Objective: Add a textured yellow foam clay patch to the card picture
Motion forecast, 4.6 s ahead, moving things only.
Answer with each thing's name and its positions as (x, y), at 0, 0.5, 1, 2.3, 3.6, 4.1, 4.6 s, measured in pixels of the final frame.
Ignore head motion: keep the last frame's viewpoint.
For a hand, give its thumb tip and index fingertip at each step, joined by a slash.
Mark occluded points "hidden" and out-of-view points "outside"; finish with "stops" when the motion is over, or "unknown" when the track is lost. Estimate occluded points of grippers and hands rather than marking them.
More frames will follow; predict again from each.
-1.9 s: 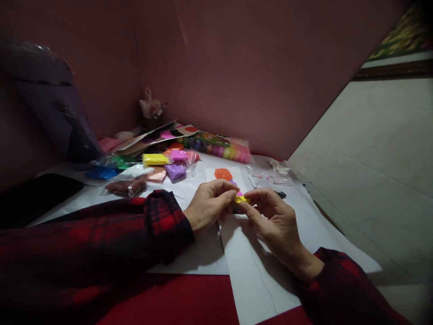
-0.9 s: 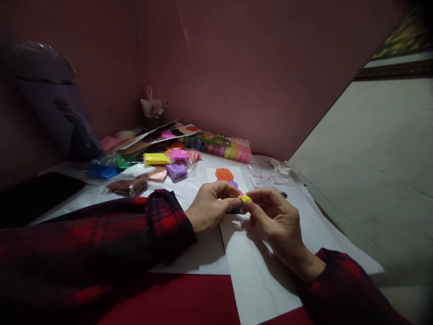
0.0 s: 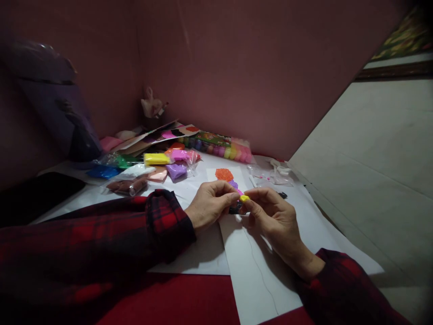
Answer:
small lump of yellow foam clay: (244, 199) (244, 201) (246, 199) hidden hidden (255, 213) (254, 221)
clear bag of yellow clay: (157, 159) (157, 159) (157, 159) (157, 159) (218, 204) (214, 214) (216, 225)
left hand: (243, 194)/(238, 200) (248, 200)/(241, 200) (243, 186)/(238, 198) (215, 157)/(221, 159) (246, 217)/(228, 213) (238, 227)/(224, 222) (237, 249)/(226, 238)
right hand: (244, 200)/(246, 198) (243, 201)/(243, 199) (249, 196)/(248, 195) (250, 194)/(246, 190) (249, 188)/(241, 207) (238, 208)/(235, 222) (238, 221)/(239, 236)

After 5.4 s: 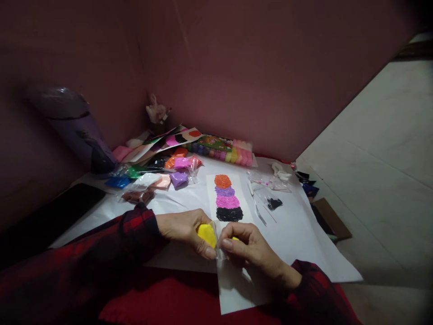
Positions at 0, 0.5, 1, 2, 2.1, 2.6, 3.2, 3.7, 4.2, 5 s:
small lump of yellow foam clay: (235, 239) (236, 237) (235, 238) (243, 245) (242, 245) (239, 245) (238, 237) (235, 241) (238, 240) (242, 238)
clear bag of yellow clay: (208, 235) (207, 233) (208, 234) (229, 214) (230, 214) (230, 211) (231, 207) (227, 213) (230, 211) (223, 212)
left hand: (218, 262)/(212, 251) (218, 259)/(213, 250) (218, 262)/(214, 251) (228, 236)/(222, 242) (225, 233)/(221, 242) (220, 231)/(210, 245) (218, 227)/(218, 235) (218, 227)/(215, 240) (211, 219)/(212, 230) (212, 217)/(208, 225)
right hand: (221, 240)/(224, 248) (222, 237)/(223, 247) (221, 241)/(222, 248) (231, 237)/(228, 241) (231, 236)/(227, 241) (230, 233)/(227, 238) (227, 228)/(227, 237) (227, 229)/(228, 243) (230, 226)/(234, 243) (231, 221)/(239, 244)

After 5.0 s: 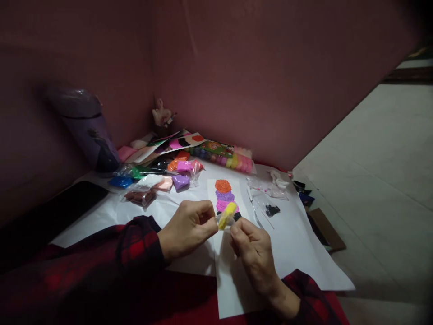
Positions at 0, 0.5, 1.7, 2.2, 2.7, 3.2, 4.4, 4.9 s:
small lump of yellow foam clay: (243, 242) (246, 241) hidden hidden hidden (257, 232) (243, 237) (242, 239)
clear bag of yellow clay: (227, 215) (227, 218) (227, 226) (226, 223) (229, 224) (222, 229) (221, 235) (224, 237)
left hand: (214, 219)/(210, 228) (214, 215)/(221, 216) (223, 234)/(222, 242) (221, 238)/(224, 247) (231, 249)/(236, 223) (218, 211)/(219, 214) (222, 229)/(227, 222) (222, 231)/(226, 231)
right hand: (233, 224)/(239, 247) (232, 226)/(242, 245) (231, 235)/(237, 257) (234, 232)/(238, 253) (237, 233)/(239, 252) (234, 227)/(238, 222) (224, 235)/(227, 241) (225, 238)/(226, 242)

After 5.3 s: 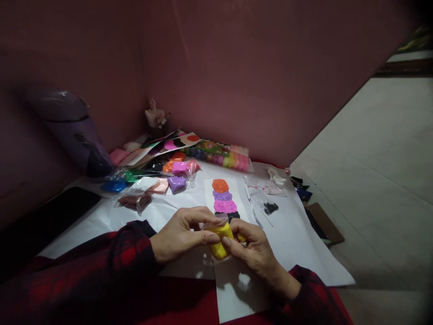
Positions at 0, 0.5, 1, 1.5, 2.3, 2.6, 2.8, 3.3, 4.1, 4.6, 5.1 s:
small lump of yellow foam clay: (242, 238) (243, 235) (242, 239) (244, 233) (246, 235) (246, 238) (248, 238) (242, 239) (246, 237) (247, 235) (261, 206)
clear bag of yellow clay: (220, 239) (223, 235) (221, 238) (223, 230) (221, 238) (222, 242) (222, 241) (221, 248) (221, 241) (221, 240) (173, 179)
left hand: (220, 237)/(227, 225) (220, 232)/(224, 223) (217, 231)/(219, 235) (219, 223)/(216, 225) (220, 227)/(218, 232) (217, 226)/(217, 233) (219, 228)/(219, 231) (217, 233)/(217, 240) (217, 227)/(215, 233) (219, 227)/(216, 230) (174, 169)/(172, 165)
right hand: (224, 238)/(228, 244) (229, 234)/(229, 240) (226, 237)/(224, 240) (230, 233)/(229, 230) (231, 228)/(231, 235) (231, 230)/(233, 239) (232, 230)/(233, 238) (225, 234)/(228, 243) (229, 229)/(232, 238) (231, 226)/(234, 235) (253, 200)/(252, 198)

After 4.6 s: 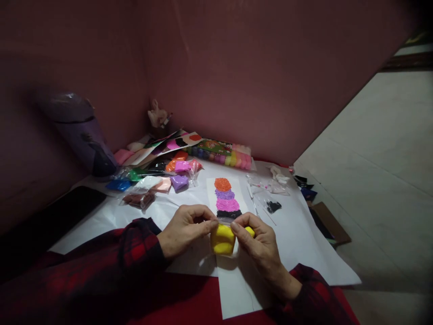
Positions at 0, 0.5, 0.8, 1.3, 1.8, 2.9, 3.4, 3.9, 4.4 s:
small lump of yellow foam clay: (250, 232) (264, 204) (248, 218) (237, 229) (233, 231) stops
clear bag of yellow clay: (223, 237) (176, 177) (168, 179) stops
left hand: (221, 224)/(218, 228) (176, 167)/(175, 164) (192, 186)/(198, 178) (209, 213)/(217, 215) (211, 218)/(219, 222) (214, 244)/(218, 249) stops
right hand: (233, 224)/(236, 233) (255, 198)/(254, 196) (243, 218)/(242, 210) (238, 232)/(237, 229) (235, 233)/(232, 233) (240, 248)/(229, 230) (239, 247)/(228, 231) (250, 237)/(240, 228) (263, 207)/(257, 203)

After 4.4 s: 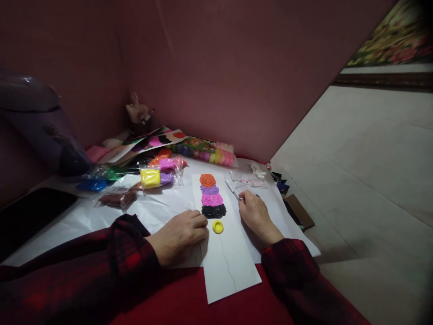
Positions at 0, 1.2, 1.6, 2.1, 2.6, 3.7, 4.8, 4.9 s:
small metal fork: (233, 190) (206, 208) (205, 210) (205, 207) (201, 199) (209, 204) stops
left hand: (198, 235)/(202, 243) (208, 215)/(210, 223) (210, 219)/(210, 225) (207, 217)/(207, 223) (203, 211)/(203, 216) (209, 214)/(212, 218) stops
right hand: (244, 200)/(239, 197) (227, 201)/(226, 205) (225, 203)/(224, 207) (222, 205)/(222, 209) (222, 206)/(223, 210) (222, 204)/(222, 209) stops

